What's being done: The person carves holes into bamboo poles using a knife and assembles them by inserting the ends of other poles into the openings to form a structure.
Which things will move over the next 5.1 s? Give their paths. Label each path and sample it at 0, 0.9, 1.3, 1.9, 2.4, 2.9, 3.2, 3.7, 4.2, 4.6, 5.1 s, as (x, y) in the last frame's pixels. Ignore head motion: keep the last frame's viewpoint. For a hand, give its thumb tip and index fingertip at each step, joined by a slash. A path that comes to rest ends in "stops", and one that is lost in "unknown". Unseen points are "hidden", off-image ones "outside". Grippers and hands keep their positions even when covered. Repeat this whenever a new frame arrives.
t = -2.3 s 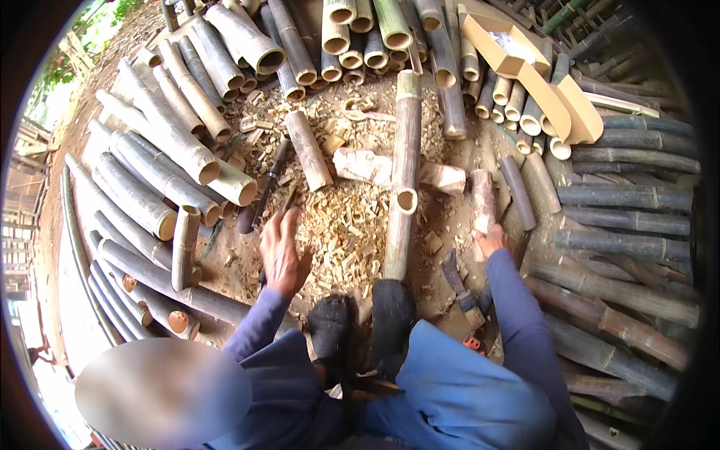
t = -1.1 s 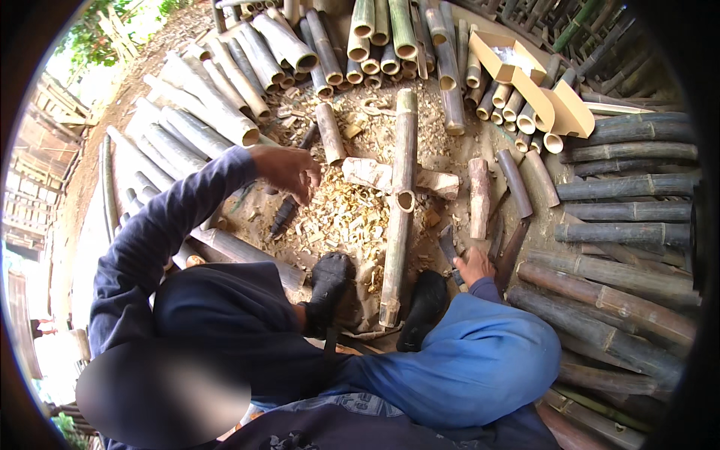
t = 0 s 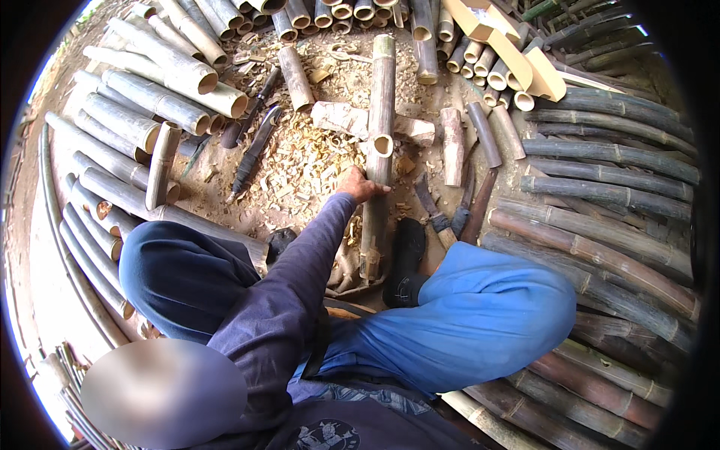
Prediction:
bamboo pole with one carved hole: (379, 152) (388, 147) (384, 138) stops
curved carving knife: (436, 216) (436, 216) (434, 208) (428, 211) (418, 186) (408, 162) (392, 175) (363, 201) (368, 203) (374, 212) (355, 177)
left hand: (384, 189)/(368, 181) (392, 190)/(375, 187) (384, 157)/(370, 148) (427, 163)/(438, 111) (445, 166)/(459, 130) (451, 157)/(423, 111) (430, 196)/(444, 150) (344, 221)/(330, 201) (345, 223)/(336, 206) (391, 236)/(378, 226) (341, 195)/(324, 180)
right hand: (453, 392)/(454, 392) (513, 297)/(511, 299) (433, 218)/(444, 203) (419, 192)/(415, 184) (440, 185)/(439, 157) (434, 167)/(429, 154) (412, 194)/(413, 184) (391, 168)/(373, 181) (386, 169)/(373, 182) (375, 178)/(374, 189) (377, 153)/(367, 156)

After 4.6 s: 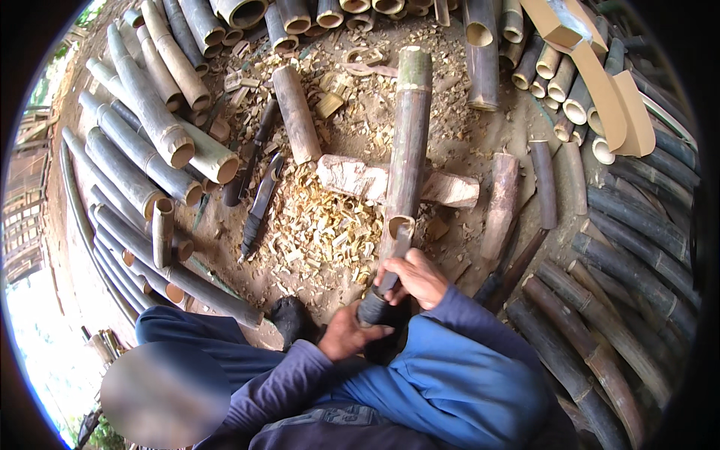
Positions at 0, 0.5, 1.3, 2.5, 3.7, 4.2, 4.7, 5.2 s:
curved carving knife: (380, 295) (357, 267) (357, 275) (379, 270) (425, 220) (423, 245) (443, 294) (423, 293)
left hand: (389, 330)/(382, 309) (336, 298)/(320, 274) (324, 293)/(319, 283) (358, 302)/(344, 293) (465, 246)/(499, 198) (467, 257)/(468, 192) (438, 286)/(470, 240) (413, 294)/(452, 268)
right hand: (384, 262)/(382, 271) (385, 242)/(372, 246) (384, 256)/(369, 260) (385, 260)/(368, 257) (456, 215)/(461, 198) (458, 241)/(449, 218) (418, 247)/(422, 233) (393, 249)/(400, 244)

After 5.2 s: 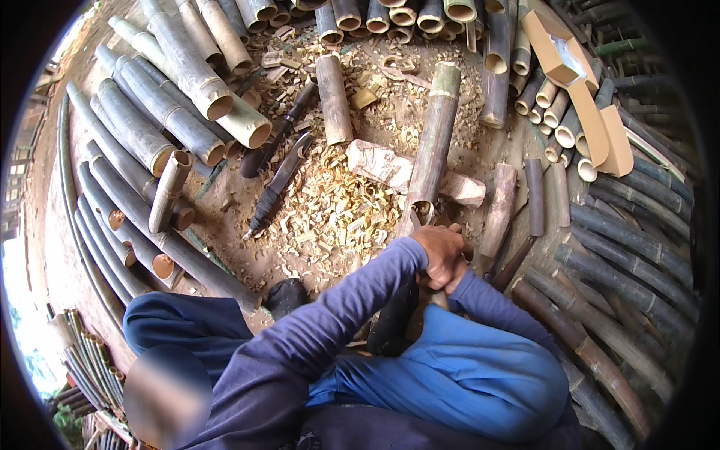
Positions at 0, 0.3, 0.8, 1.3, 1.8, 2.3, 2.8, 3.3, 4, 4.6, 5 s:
bamboo pole with short crosspiece: (161, 236) (161, 236) (161, 236) (161, 236) (161, 236) (161, 236) (161, 236) (161, 236) (161, 236) (164, 218) (265, 153)
curved carving knife: (436, 281) (405, 269) (384, 217) (424, 275) (408, 221) (453, 246) (475, 188) (442, 226) (447, 298) (451, 263) (450, 283)
left hand: (431, 279)/(463, 259) (385, 307)/(383, 265) (341, 240)/(339, 222) (422, 302)/(399, 282) (367, 222)/(357, 220) (441, 307)/(472, 283) (473, 204)/(472, 146) (473, 266)/(487, 229) (324, 153)/(300, 125) (215, 243)/(200, 247) (309, 214)/(309, 185)
right hand: (411, 238)/(414, 236) (428, 239)/(411, 245) (405, 220)/(387, 223) (424, 242)/(419, 259) (415, 213)/(401, 214) (430, 254)/(426, 248) (453, 199)/(454, 186) (448, 245)/(452, 236) (454, 256)/(447, 264) (436, 267)/(452, 256) (455, 264)/(477, 249)

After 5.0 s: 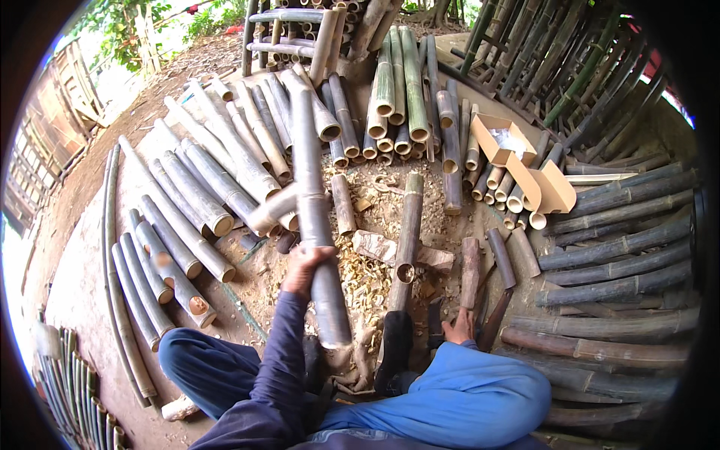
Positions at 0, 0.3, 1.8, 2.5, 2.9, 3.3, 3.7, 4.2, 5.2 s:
bamboo pole with one carved hole: (405, 261) hidden (401, 273) (407, 269) (391, 257) (392, 254) (386, 259) (385, 260) (362, 151)
bamboo pole with short crosspiece: (313, 208) (404, 238) (429, 277) (384, 270) (408, 221) (411, 218) (392, 220) (429, 291) (393, 273)
wooden club mallet: (469, 272) (469, 272) (469, 272) (469, 272) (469, 272) (469, 272) (471, 266) (467, 299) (481, 304)
notched wooden support block: (395, 251) (395, 251) (395, 251) (395, 251) (395, 251) (414, 269) (404, 266) stops
left hand: (329, 254)/(328, 244) (418, 296)/(415, 284) (440, 336)/(441, 325) (402, 319)/(390, 295) (377, 276)/(371, 248) (368, 265)/(367, 237) (362, 265)/(348, 236) (381, 288)/(355, 267) (347, 196)/(331, 171)
right hand: (442, 324)/(459, 310) (458, 333)/(469, 317) (426, 246)/(408, 228) (483, 265)/(480, 244) (436, 275)/(448, 249) (408, 285)/(427, 272) (459, 298)/(480, 285) (480, 306)/(462, 307) (465, 333)/(473, 332)

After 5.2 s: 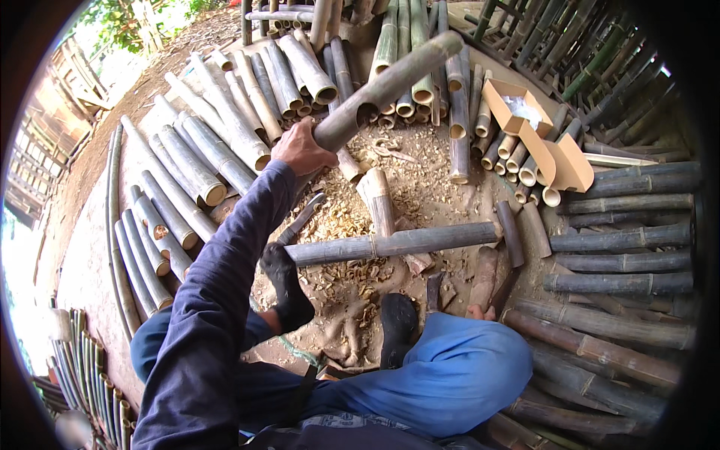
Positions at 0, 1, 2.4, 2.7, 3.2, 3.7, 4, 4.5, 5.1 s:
bamboo pole with one carved hole: (354, 112) (332, 132) (353, 156) (358, 163) (361, 165) (362, 167) (360, 166) (365, 166) (327, 139)
bamboo pole with short crosspiece: (382, 244) (375, 218) (376, 218) (376, 218) (376, 218) (376, 218) (376, 218) (376, 218) (361, 211)
wooden club mallet: (484, 281) (454, 259) (378, 62) (345, 118) (347, 117) (351, 114) (340, 119) (374, 111) (485, 275)
left hand: (332, 159)/(316, 133) (316, 177)/(303, 152) (334, 184)/(328, 159) (339, 184)/(336, 160) (344, 189)/(337, 162) (347, 195)/(338, 166) (344, 196)/(335, 165) (343, 200)/(340, 164) (290, 184)/(284, 149)
right hand: (464, 311)/(473, 310) (372, 208)/(384, 180) (436, 112)/(447, 47) (378, 134)/(363, 101) (379, 133)/(369, 107) (379, 130)/(369, 102) (366, 140)/(366, 109) (402, 139)/(404, 107) (483, 306)/(502, 293)

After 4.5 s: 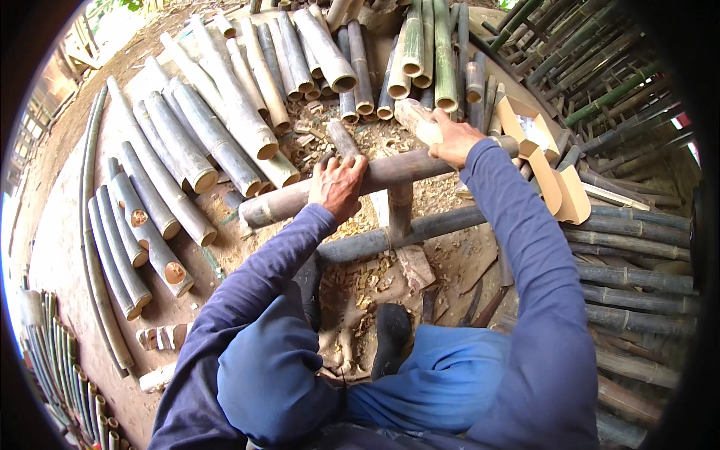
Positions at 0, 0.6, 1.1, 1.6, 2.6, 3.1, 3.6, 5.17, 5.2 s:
bamboo pole with one carved hole: (385, 173) (350, 137) (132, 128) (129, 150) (161, 160) stops
bamboo pole with short crosspiece: (399, 234) (380, 225) (173, 140) (159, 145) (182, 145) stops
wooden club mallet: (425, 126) (495, 305) (463, 307) (459, 297) stops
notched wooden support block: (408, 254) (408, 254) (408, 254) (408, 254) (394, 232) (461, 235) (483, 217) stops
dark bamboo pole with two holes: (475, 112) (475, 112) (475, 112) (481, 115) (416, 145) (371, 216) (379, 228) (417, 218) (417, 220)
thick gray bamboo pole: (326, 51) (326, 51) (326, 51) (326, 51) (326, 51) (326, 51) (326, 51) (340, 224) (336, 229)
left hand: (356, 205)/(359, 167) (300, 181)/(298, 140) (156, 156)/(148, 156) (130, 171)/(119, 171) (367, 244)/(344, 211) (308, 289)/(295, 253) (329, 265)/(314, 232) (331, 252)/(320, 215) (329, 252)/(318, 215)
right hand: (433, 154)/(438, 118) (478, 325)/(495, 312) (461, 297)/(483, 283) (449, 178)/(470, 178) (398, 266)/(424, 241) (449, 254)/(472, 245) (391, 143)/(401, 136) (464, 218)/(461, 218) (465, 221)/(462, 221)

